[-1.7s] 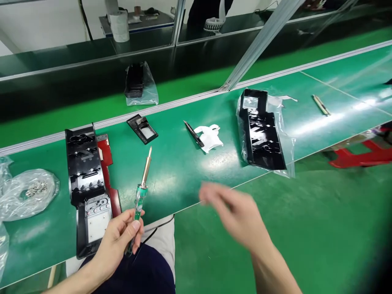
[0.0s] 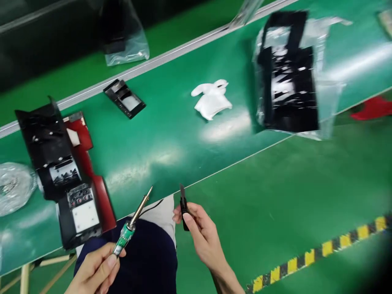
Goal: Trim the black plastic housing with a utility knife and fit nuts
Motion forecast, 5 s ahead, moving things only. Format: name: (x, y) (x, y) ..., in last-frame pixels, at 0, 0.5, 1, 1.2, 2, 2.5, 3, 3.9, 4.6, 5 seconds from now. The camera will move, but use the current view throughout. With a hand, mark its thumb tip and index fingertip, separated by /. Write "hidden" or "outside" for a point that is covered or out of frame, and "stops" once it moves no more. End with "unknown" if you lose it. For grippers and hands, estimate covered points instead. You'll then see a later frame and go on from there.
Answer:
soldering iron with clear green handle: (127, 233) (129, 241) (127, 242) (127, 246) (120, 251) (117, 253) (113, 261) (109, 262) (106, 265) (106, 266)
black utility knife: (184, 209) (177, 216) (174, 214) (172, 215) (164, 214) (187, 197) (155, 212) (149, 212) (147, 212) (157, 200)
left hand: (115, 246)/(120, 256) (121, 252)/(122, 259) (118, 256)/(120, 267) (116, 260)/(120, 264) (108, 268)/(116, 275) (96, 276)/(112, 279) (94, 285)/(110, 291) (91, 289)/outside (88, 284)/outside (87, 282)/outside
right hand: (186, 210)/(179, 207) (176, 216)/(173, 203) (176, 215)/(171, 198) (175, 218)/(168, 203) (170, 217)/(162, 206) (192, 204)/(185, 193) (173, 213)/(154, 206) (164, 209)/(153, 202) (162, 213)/(147, 209) (169, 208)/(160, 202)

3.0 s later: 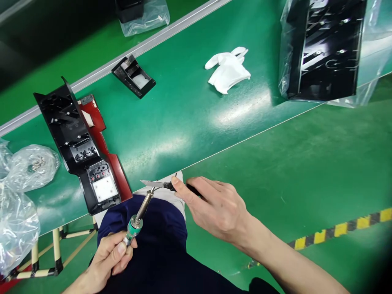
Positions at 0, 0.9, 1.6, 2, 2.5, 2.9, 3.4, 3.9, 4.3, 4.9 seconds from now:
soldering iron with clear green handle: (135, 226) (132, 226) (130, 229) (130, 229) (130, 239) (135, 214) (137, 222) (130, 222) (131, 224) (140, 216)
black utility knife: (171, 186) (166, 187) (164, 188) (174, 177) (174, 163) (191, 169) (176, 185) (210, 165) (169, 184) (179, 172)
left hand: (122, 241)/(136, 247) (120, 243)/(134, 256) (118, 239)/(131, 257) (117, 238)/(130, 259) (114, 247)/(128, 270) (127, 232)/(137, 231) (130, 240)/(131, 252) (126, 241)/(131, 239) (126, 240)/(129, 252) (128, 239)/(134, 256)
right hand: (191, 181)/(174, 175) (183, 177)/(172, 170) (182, 180)/(168, 175) (189, 175)/(180, 168) (190, 162)/(180, 157) (197, 175)/(191, 166) (188, 188)/(181, 178) (216, 168)/(208, 160) (182, 186)/(172, 177) (193, 171)/(185, 162)

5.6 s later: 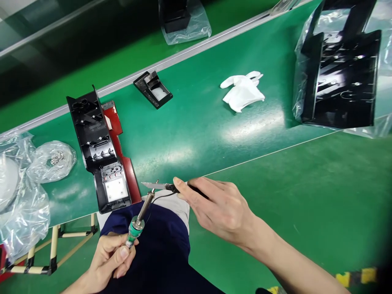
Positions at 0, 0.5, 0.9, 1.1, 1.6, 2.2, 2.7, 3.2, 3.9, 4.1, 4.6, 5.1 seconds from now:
soldering iron with clear green handle: (136, 227) (136, 215) (136, 220) (134, 224) (129, 221) (132, 224) (126, 226) (125, 262) (120, 239) (120, 208) (123, 202) (128, 219)
black utility knife: (171, 188) (186, 181) (171, 183) (172, 182) (194, 175) (165, 184) (166, 192) (174, 149) (180, 145) (171, 165) (168, 173) (165, 180)
left hand: (124, 245)/(137, 241) (124, 228)/(135, 240) (123, 234)/(133, 247) (122, 235)/(133, 248) (117, 235)/(132, 244) (119, 238)/(131, 250) (114, 236)/(126, 255) (111, 249)/(114, 271) (112, 244)/(112, 265) (113, 216)/(120, 231) (120, 221)/(126, 218) (116, 234)/(131, 243)
right hand: (188, 186)/(175, 179) (199, 183)/(194, 175) (183, 183)/(174, 174) (181, 184)/(173, 175) (209, 176)/(202, 168) (175, 184)/(166, 177) (185, 188)/(174, 182) (182, 158)/(175, 152) (187, 157)/(181, 149) (183, 169)/(177, 160) (177, 175)/(172, 168) (177, 184)/(170, 174)

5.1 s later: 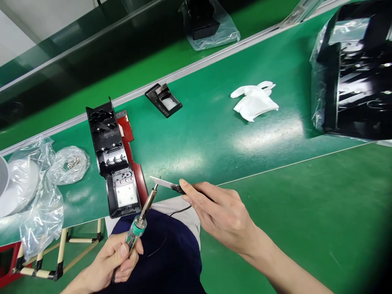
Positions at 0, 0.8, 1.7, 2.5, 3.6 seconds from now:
soldering iron with clear green handle: (138, 226) (129, 267) (121, 252) (121, 242) (137, 234)
black utility knife: (177, 189) (214, 147) (201, 147) (184, 162) (202, 200)
left hand: (126, 241)/(140, 252) (116, 272)/(133, 284) (108, 267)/(123, 278) (106, 261)/(106, 276) (131, 244)/(135, 232)
right hand: (189, 193)/(182, 183) (222, 161)/(214, 156) (207, 161)/(200, 153) (192, 164)/(186, 155) (212, 203)/(196, 192)

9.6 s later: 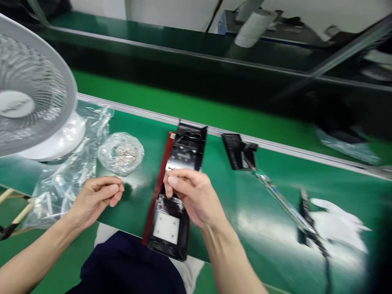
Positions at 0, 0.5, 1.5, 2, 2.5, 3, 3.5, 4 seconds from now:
small metal nut: hidden (153, 205) (161, 198) (164, 196) (161, 193) stops
small metal nut: hidden (215, 231) (203, 226) (206, 224) (192, 211) (181, 200) stops
left hand: (120, 186)/(120, 179) (156, 204)/(157, 201) (162, 193)/(165, 195) (160, 200)/(166, 195) (156, 207)/(164, 201) (147, 210)/(153, 203) (142, 206)/(146, 201) (148, 218)/(147, 218)
right hand: (163, 172)/(161, 170) (217, 233)/(220, 228) (204, 228)/(203, 222) (204, 228)/(208, 222) (188, 200)/(184, 198) (184, 202)/(182, 201) (195, 212)/(192, 208) (156, 222)/(152, 217)

